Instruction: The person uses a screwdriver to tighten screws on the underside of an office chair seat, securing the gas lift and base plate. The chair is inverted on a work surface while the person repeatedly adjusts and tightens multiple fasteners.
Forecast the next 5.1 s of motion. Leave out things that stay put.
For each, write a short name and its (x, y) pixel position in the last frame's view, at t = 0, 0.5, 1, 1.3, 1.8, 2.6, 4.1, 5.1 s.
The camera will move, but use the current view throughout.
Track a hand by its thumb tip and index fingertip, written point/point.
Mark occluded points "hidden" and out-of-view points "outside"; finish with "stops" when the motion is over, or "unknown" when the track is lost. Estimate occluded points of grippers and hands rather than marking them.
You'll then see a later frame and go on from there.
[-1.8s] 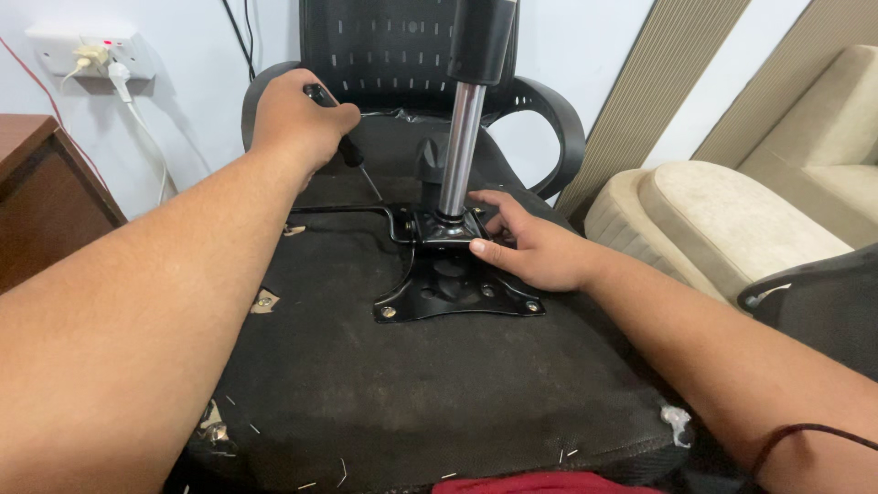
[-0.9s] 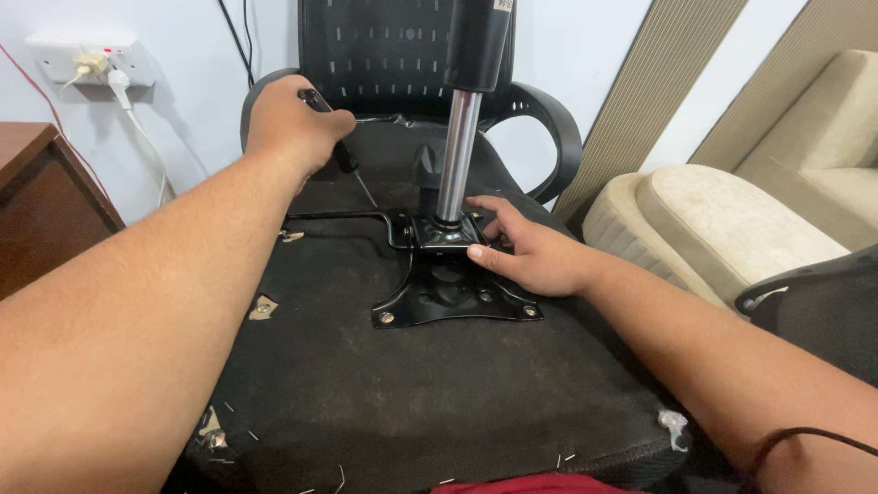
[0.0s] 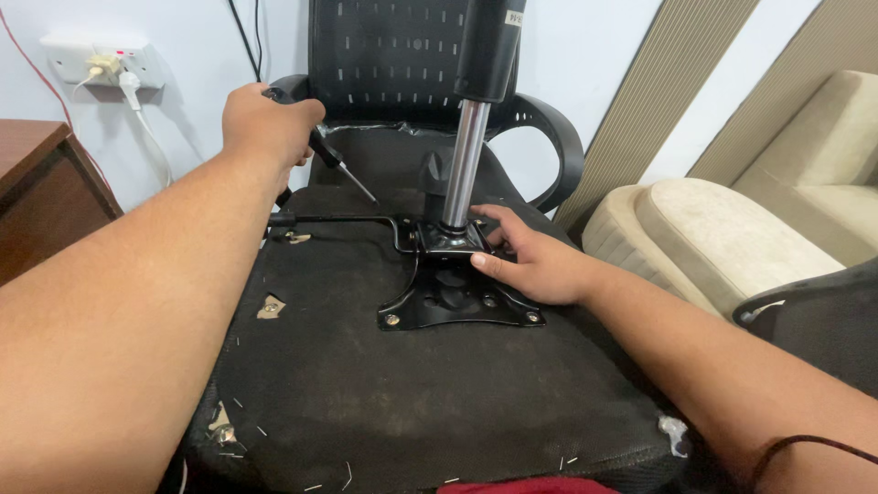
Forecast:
black-handled screwdriver: (321, 147) (326, 154) (344, 162) (356, 155) (417, 135) (587, 176) (551, 200) (547, 199)
left hand: (316, 115)/(302, 116) (322, 119)/(310, 121) (353, 134)/(328, 121) (366, 129)/(342, 109) (443, 135)/(430, 94) (434, 159)/(416, 168) (400, 221)/(379, 211) (396, 221)/(382, 201)
right hand: (477, 260)/(478, 208) (477, 260)/(477, 207) (476, 261)/(478, 210) (476, 260)/(476, 208) (487, 227)/(486, 182) (615, 140)/(623, 146) (555, 171)/(564, 170) (551, 173)/(560, 171)

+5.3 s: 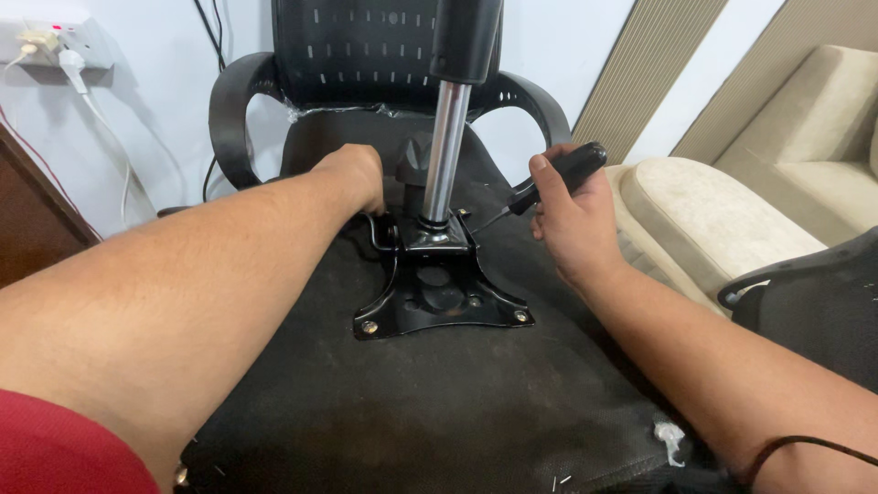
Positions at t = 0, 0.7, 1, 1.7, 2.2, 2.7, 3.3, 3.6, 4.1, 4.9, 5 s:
black-handled screwdriver: (532, 192) (530, 191) (532, 190) (531, 192) (533, 192) (534, 190) (532, 192) (529, 192) (531, 192) (522, 160) (534, 172)
left hand: (377, 213)/(361, 193) (381, 207)/(359, 200) (383, 204)/(355, 208) (374, 203)/(355, 196) (357, 207)/(353, 202) (361, 204)/(353, 196) (361, 202)/(356, 197) (373, 199)/(378, 193) (363, 202)/(359, 201) (470, 169)/(461, 137) (507, 215)/(522, 155)
right hand: (536, 161)/(546, 160) (532, 162)/(543, 159) (533, 159)/(544, 159) (534, 162)/(544, 158) (537, 162)/(545, 158) (537, 160)/(545, 158) (536, 162)/(544, 160) (534, 161)/(542, 161) (534, 161)/(542, 160) (516, 174)/(550, 148) (506, 183)/(538, 151)

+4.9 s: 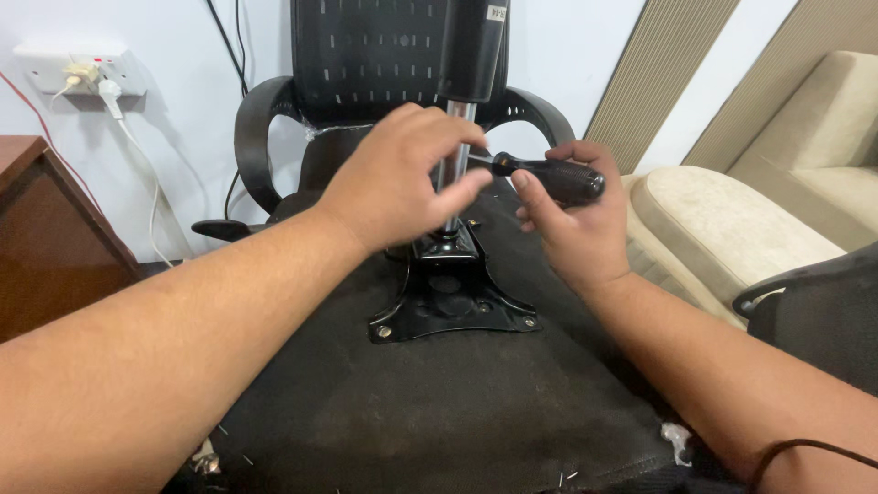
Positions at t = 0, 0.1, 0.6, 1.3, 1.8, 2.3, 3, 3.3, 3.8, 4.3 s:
black-handled screwdriver: (528, 170) (540, 181) (556, 187) (525, 124) (551, 155) (538, 189) (534, 188) (539, 190) (542, 192) (527, 167)
left hand: (478, 178)/(470, 148) (513, 221)/(527, 165) (572, 215)/(579, 160) (377, 272)/(374, 200) (370, 268)/(390, 210) (372, 268)/(394, 222) (373, 270)/(395, 223) (374, 271)/(396, 224) (375, 274)/(398, 232) (375, 267)/(394, 229)
right hand: (522, 182)/(555, 158) (513, 192)/(544, 161) (520, 203)/(559, 162) (566, 108)/(550, 111) (584, 127)/(599, 128) (556, 160)/(575, 157) (550, 165)/(569, 160) (560, 163)/(578, 160) (564, 168)/(580, 164) (547, 142)/(559, 141)

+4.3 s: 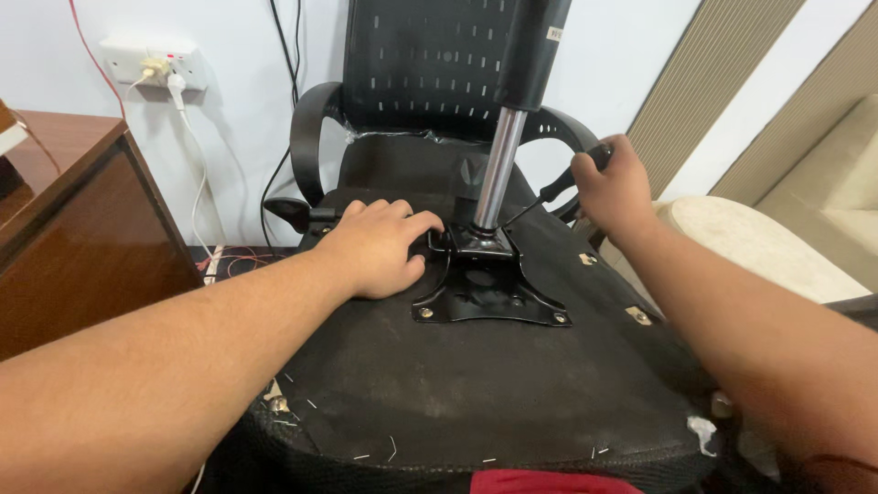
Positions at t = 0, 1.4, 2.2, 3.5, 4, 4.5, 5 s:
black-handled screwdriver: (560, 184) (529, 157) (539, 157) (538, 162) (537, 161) (532, 162) (540, 166)
right hand: (581, 162)/(593, 162) (517, 125)/(526, 123) (536, 132)/(538, 132) (530, 131)/(551, 136) (527, 131)/(535, 133) (525, 134)/(536, 129) (546, 142)/(552, 136)

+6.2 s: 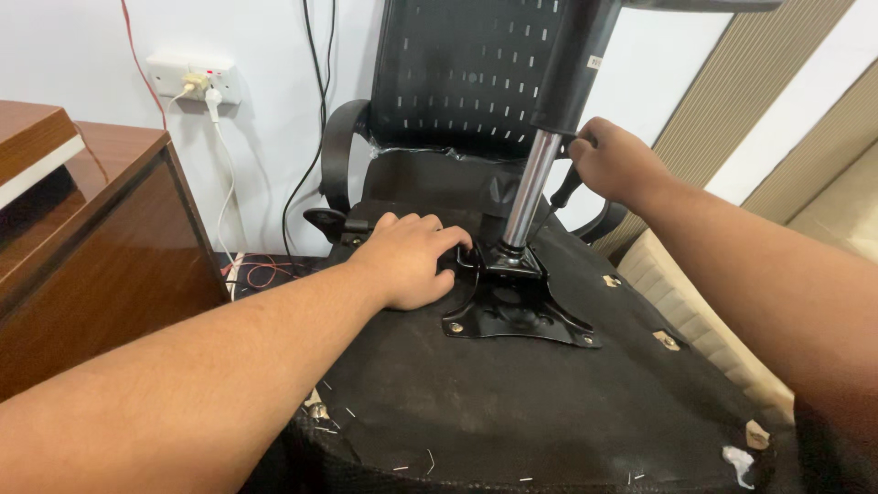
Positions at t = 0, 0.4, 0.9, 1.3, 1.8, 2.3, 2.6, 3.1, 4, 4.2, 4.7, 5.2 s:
right hand: (571, 142)/(579, 142) (561, 152)/(579, 151) (567, 155)/(583, 144) (572, 155)/(584, 148) (570, 155)/(579, 148) (572, 165)/(578, 159) (568, 164)/(576, 154) (570, 157)/(578, 154) (576, 159)/(580, 156) (572, 151)/(578, 159) (572, 153)/(586, 160) (566, 152)/(577, 163)

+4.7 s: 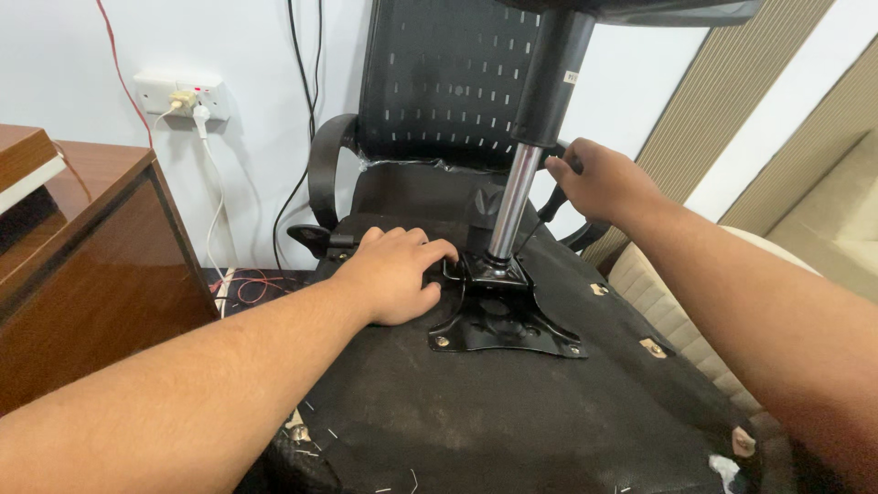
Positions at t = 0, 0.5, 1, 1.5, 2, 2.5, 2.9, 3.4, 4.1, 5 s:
right hand: (555, 166)/(570, 172) (549, 165)/(562, 176) (542, 161)/(557, 171) (552, 169)/(561, 165) (546, 169)/(555, 168) (551, 181)/(552, 169) (551, 176)/(553, 169) (557, 178)/(556, 172) (563, 175)/(565, 171) (554, 171)/(562, 163)

